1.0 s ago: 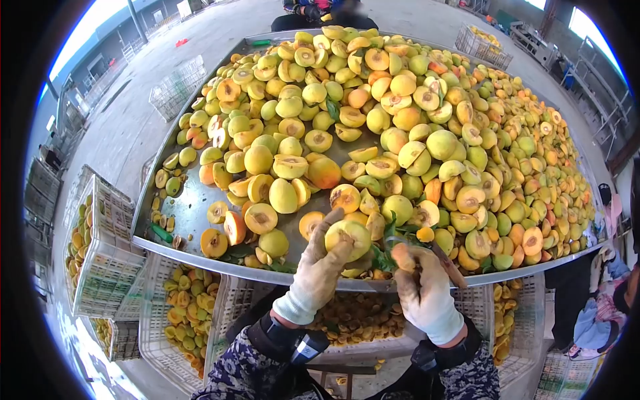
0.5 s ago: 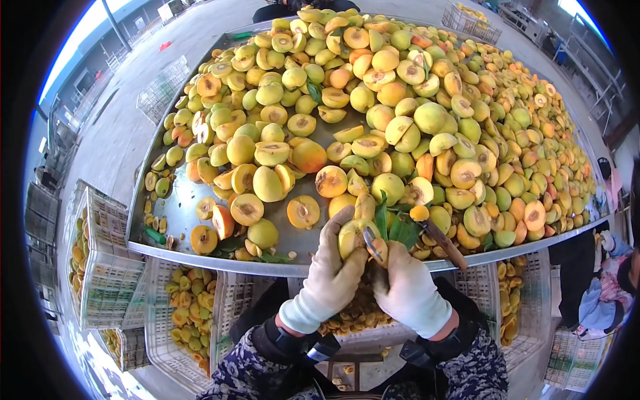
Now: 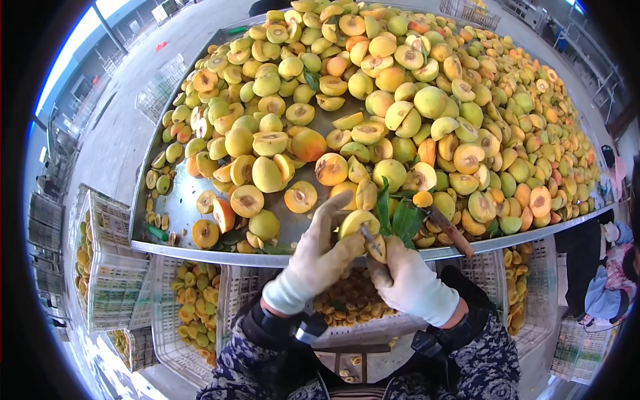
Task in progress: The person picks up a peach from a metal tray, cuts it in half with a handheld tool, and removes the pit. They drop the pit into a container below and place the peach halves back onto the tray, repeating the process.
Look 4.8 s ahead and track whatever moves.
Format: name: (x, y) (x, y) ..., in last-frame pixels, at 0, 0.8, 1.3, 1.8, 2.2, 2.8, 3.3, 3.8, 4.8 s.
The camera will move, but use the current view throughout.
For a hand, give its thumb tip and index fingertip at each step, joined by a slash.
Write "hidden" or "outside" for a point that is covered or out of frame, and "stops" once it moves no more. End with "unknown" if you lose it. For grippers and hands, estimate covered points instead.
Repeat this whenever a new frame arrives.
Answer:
wooden-handled pitting knife: (373, 243) (379, 262) (395, 290) (396, 316) (401, 323) (416, 269) (380, 249) (371, 252) (386, 260)
yellow-green peach half: (359, 229) (365, 238) (381, 260) (308, 341) hidden hidden hidden hidden hidden
orange-yellow peach half: (300, 197) (300, 197) (300, 197) (300, 197) (300, 197) (360, 224) (365, 238) (356, 242) (361, 241)
left hand: (357, 246)/(359, 216) (361, 246)/(367, 214) (380, 267)/(381, 233) (303, 350)/(299, 304) (216, 303)/(201, 283) (366, 226)/(351, 202) (367, 253)/(354, 209) (357, 256)/(356, 214) (364, 250)/(361, 207)
right hand: (372, 270)/(379, 251) (371, 288)/(368, 275) (387, 307)/(380, 305) (399, 329)/(407, 312) (403, 335)/(412, 323) (416, 288)/(406, 270) (379, 273)/(391, 259) (371, 275)/(379, 263) (382, 281)/(375, 262)

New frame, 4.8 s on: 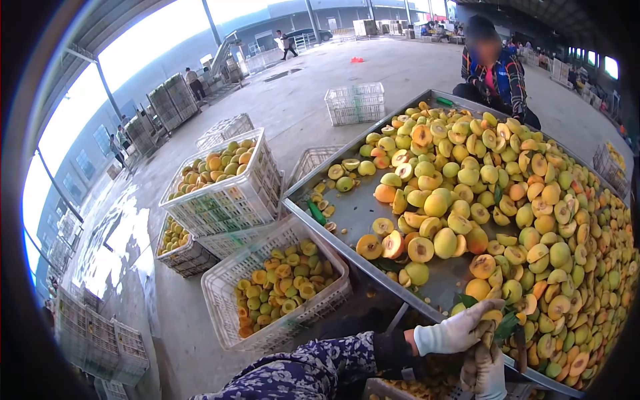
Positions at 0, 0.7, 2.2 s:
wooden-handled pitting knife: (487, 340) (488, 347) (459, 375)
left hand: (487, 323)/(502, 298) (491, 330)/(503, 313) (434, 286)/(421, 263)
right hand: (478, 351)/(477, 339) (477, 354)/(474, 353) (453, 387)/(462, 381)

